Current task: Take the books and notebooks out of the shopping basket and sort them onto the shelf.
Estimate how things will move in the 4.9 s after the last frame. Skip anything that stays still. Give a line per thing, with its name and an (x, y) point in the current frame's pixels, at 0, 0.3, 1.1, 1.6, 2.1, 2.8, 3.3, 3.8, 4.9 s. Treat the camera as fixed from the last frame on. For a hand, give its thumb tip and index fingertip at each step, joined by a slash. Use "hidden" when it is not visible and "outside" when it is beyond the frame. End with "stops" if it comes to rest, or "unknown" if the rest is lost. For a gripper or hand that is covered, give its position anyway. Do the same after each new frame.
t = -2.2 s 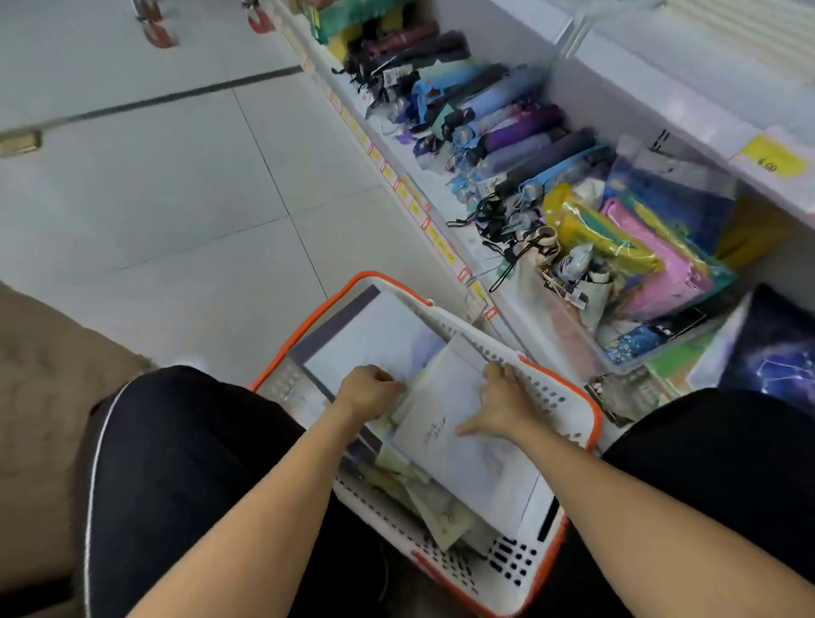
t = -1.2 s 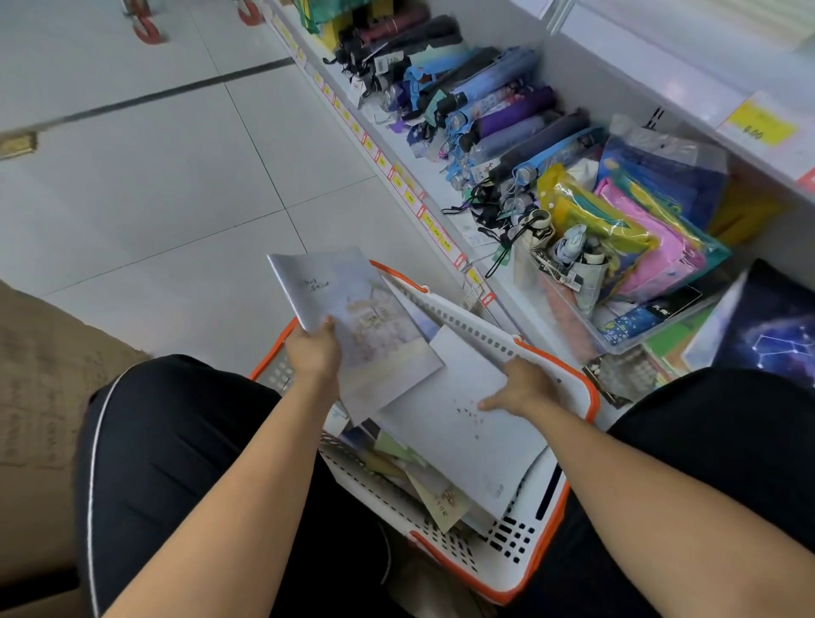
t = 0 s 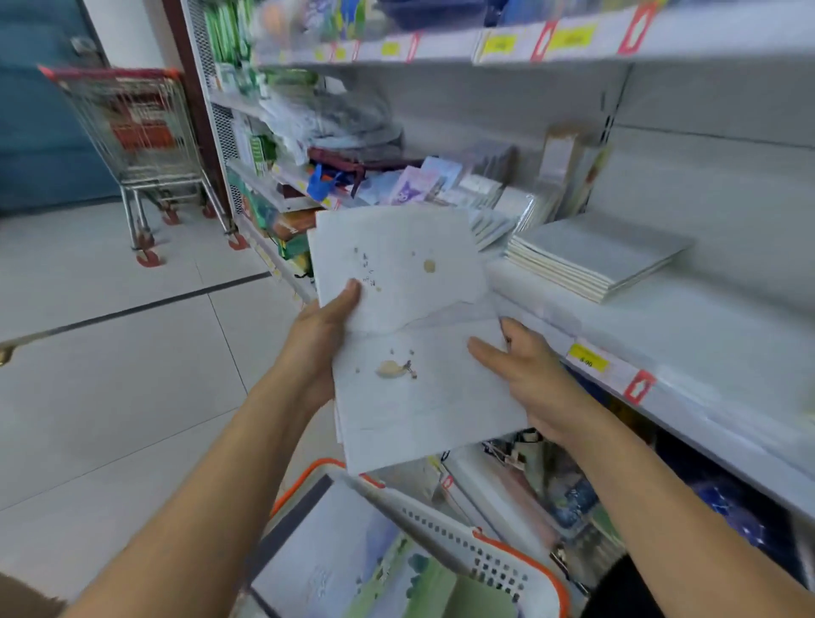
white notebook with faded watercolor picture: (382, 319) (530, 237) hidden hidden hidden hidden hidden hidden hidden
white notebook with small specks and moon: (414, 338) (556, 244) (615, 231) (610, 231) (610, 238) stops
lilac and green landscape notebook: (350, 561) (350, 561) (350, 561) (350, 561) (350, 561) (341, 602) (299, 555) (238, 529) (507, 176)
green notebook with house painting cover: (481, 599) (481, 599) (481, 599) (481, 599) (481, 599) (481, 599) outside (411, 578) (490, 292)
left hand: (359, 288)/(376, 288) (485, 259)/(484, 249) (567, 239)/(563, 242) (574, 239)/(568, 250) (371, 507)/(375, 520) (339, 573)/(272, 612) (290, 539)/(285, 538) (240, 521)/(241, 517) (428, 213)/(433, 239)
right hand: (466, 343)/(464, 332) (603, 269)/(601, 260) (601, 275)/(621, 278) (602, 270)/(619, 285) (408, 555)/(420, 540) (417, 569)/(408, 563) outside/(439, 555) (431, 544)/(435, 525) (546, 310)/(539, 293)

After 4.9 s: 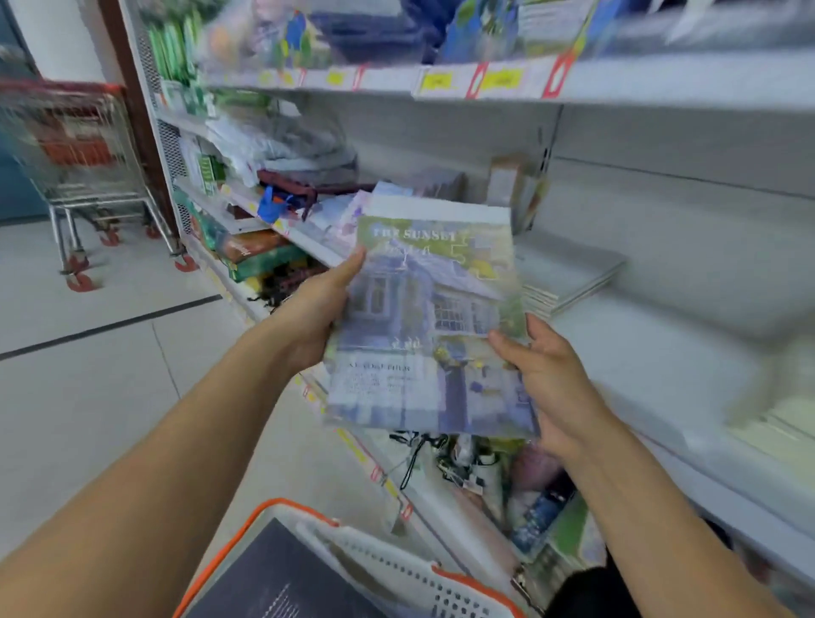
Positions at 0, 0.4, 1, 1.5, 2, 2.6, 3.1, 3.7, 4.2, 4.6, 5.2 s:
green notebook with house painting cover: (430, 325) (535, 271) (554, 255) (548, 251) stops
dark gray notebook: (280, 586) (280, 586) (280, 586) (280, 586) (280, 586) outside (251, 587) (185, 577) outside outside outside
lavender notebook with clouds: outside outside outside outside outside outside outside outside (448, 605) outside outside
left hand: (370, 244)/(379, 267) (474, 279)/(473, 277) (489, 228)/(454, 258) (515, 252)/(476, 257) (306, 519)/(310, 530) outside (247, 573)/(267, 564) (201, 570)/(210, 553) (303, 590)/(275, 587) (244, 604)/outside outside
right hand: (490, 339)/(483, 321) (560, 294)/(556, 290) (521, 298)/(564, 280) (529, 286)/(562, 286) (329, 559)/(349, 552) outside outside outside/(411, 613) (441, 561)/(446, 550) outside/(357, 601) outside

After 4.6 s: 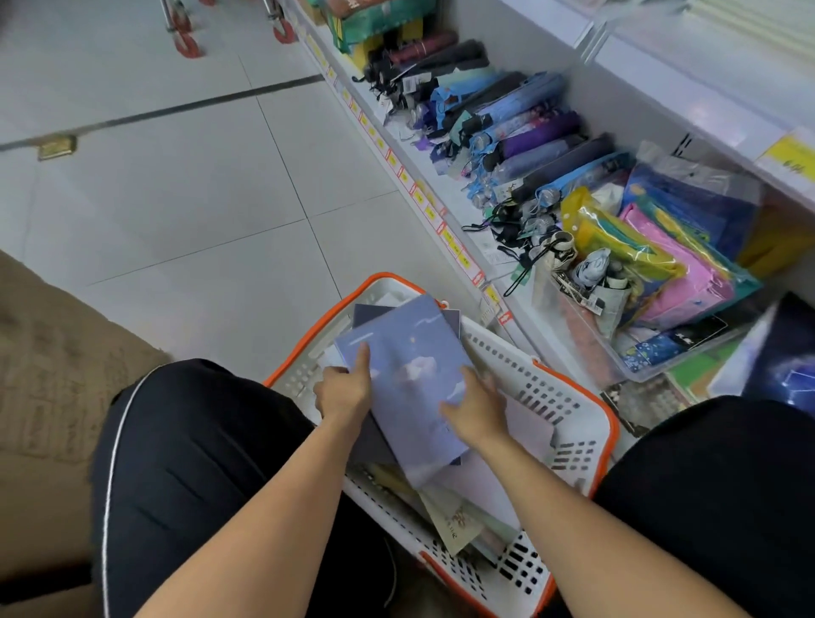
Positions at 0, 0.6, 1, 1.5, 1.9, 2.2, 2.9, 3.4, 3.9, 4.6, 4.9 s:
dark gray notebook: (372, 427) (381, 452) (470, 262) (487, 258) hidden hidden hidden hidden hidden hidden hidden
lavender notebook with clouds: (414, 386) (431, 414) (448, 319) (467, 315) outside outside outside outside outside stops
white notebook with green forest picture: (426, 416) (426, 416) (426, 416) (426, 416) (426, 416) (426, 416) (426, 416) (426, 416) (426, 416) (423, 394) (392, 340)
left hand: (365, 341)/(357, 378) (410, 385)/(405, 385) (419, 317)/(415, 284) (429, 333)/(423, 313) outside outside outside outside (429, 279)/(430, 285) (403, 374)/(378, 389) (381, 336)/(382, 354)
right hand: (437, 407)/(455, 369) (444, 421)/(460, 404) (482, 347)/(488, 316) (474, 346)/(485, 319) (795, 61)/(776, 41) outside outside outside (468, 301)/(473, 305) (455, 388)/(446, 381) (478, 384)/(489, 373)

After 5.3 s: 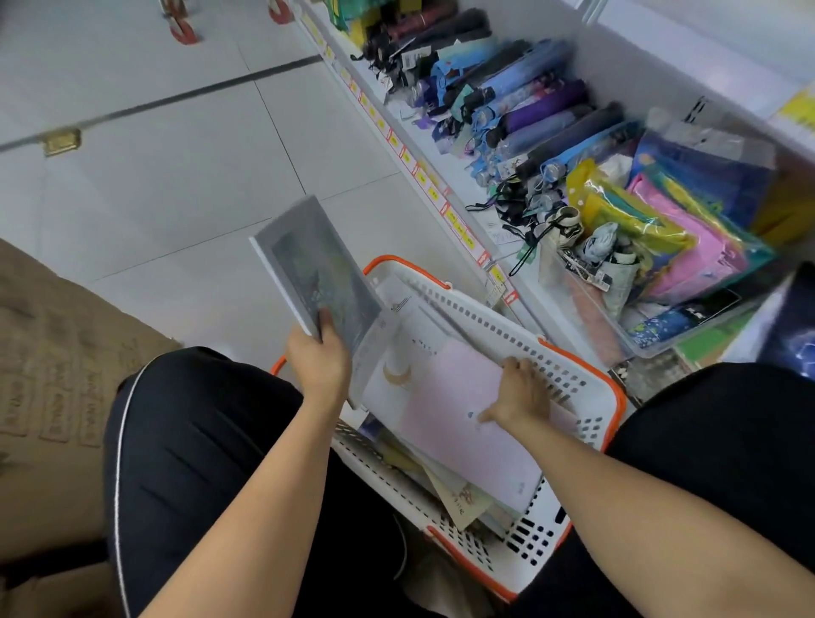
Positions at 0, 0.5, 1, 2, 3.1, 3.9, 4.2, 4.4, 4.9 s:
white notebook with green forest picture: (321, 291) (354, 174) hidden hidden hidden hidden hidden hidden hidden
pale pink notebook: (478, 423) (418, 191) (481, 68) outside outside hidden hidden hidden hidden
white notebook with crescent moon: (401, 367) (401, 367) (401, 367) hidden hidden (436, 399) (452, 402) (405, 332) (355, 322)
mint green notebook: hidden (512, 455) (512, 455) (512, 455) (512, 455) (512, 455) (512, 455) (481, 437) (475, 424)
left hand: (319, 305)/(327, 320) (391, 261)/(431, 280) (380, 151)/(406, 162) outside (654, 5)/(665, 11) (400, 382)/(389, 386) (436, 385)/(436, 382) (382, 326)/(380, 323) (323, 326)/(325, 323)
right hand: (472, 424)/(507, 375) (436, 301)/(429, 279) (512, 169)/(505, 179) outside outside (456, 405)/(484, 366) (455, 391)/(476, 376) (482, 411)/(509, 381) (476, 415)/(496, 381)

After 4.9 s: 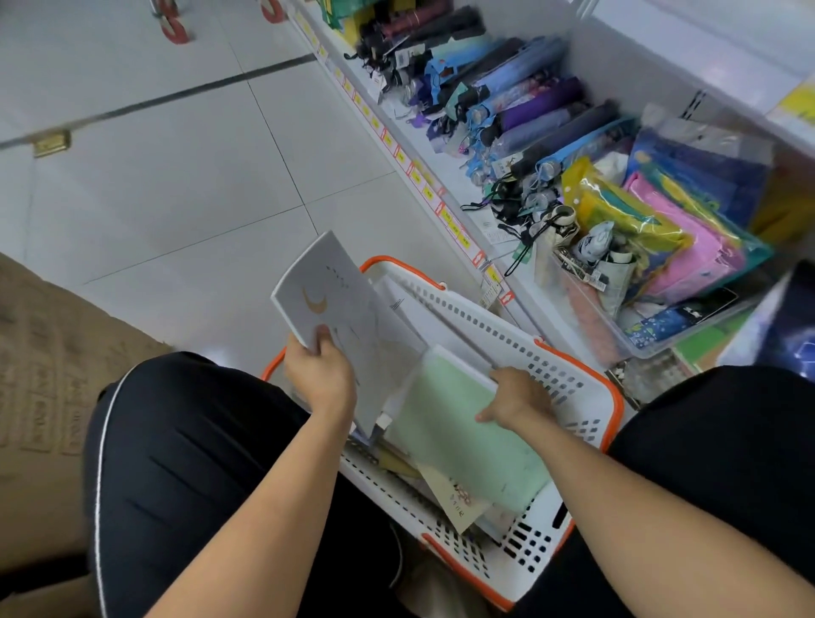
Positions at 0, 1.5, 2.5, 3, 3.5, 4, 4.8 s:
white notebook with crescent moon: (346, 325) (419, 284) outside hidden hidden hidden hidden
mint green notebook: (469, 431) (404, 338) outside outside outside outside outside
white notebook with yellow illustration: (405, 312) (405, 312) (405, 312) hidden hidden hidden (404, 364)
left hand: (314, 329)/(316, 326) (378, 320)/(379, 298) outside outside outside outside (381, 359)/(380, 368)
right hand: (472, 418)/(492, 383) (427, 342)/(442, 318) outside outside outside outside (454, 357)/(460, 343)

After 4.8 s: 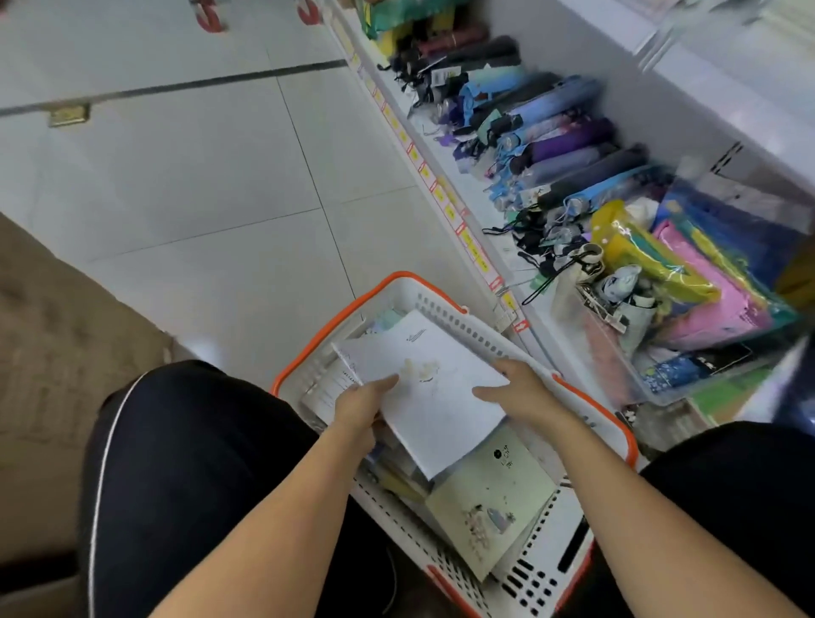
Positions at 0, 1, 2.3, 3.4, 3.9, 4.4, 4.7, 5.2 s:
white notebook with yellow illustration: (427, 389) (529, 187) outside hidden hidden hidden hidden hidden
green cartoon animal booklet: (334, 382) (334, 382) hidden (377, 384) (392, 373) (373, 299) (368, 258) (413, 148)
blue cartoon rabbit booklet: hidden hidden hidden hidden hidden (367, 387) (366, 387) (485, 233)
left hand: (400, 380)/(397, 388) (444, 229)/(446, 219) outside (367, 402)/(348, 371) (398, 370)/(359, 321) (356, 278)/(354, 274) (350, 253)/(353, 250) (398, 163)/(403, 155)
right hand: (475, 385)/(481, 371) (574, 245)/(565, 218) outside (397, 386)/(443, 346) (449, 345)/(451, 335) (395, 386)/(435, 349) (409, 376)/(420, 366) (570, 184)/(572, 176)

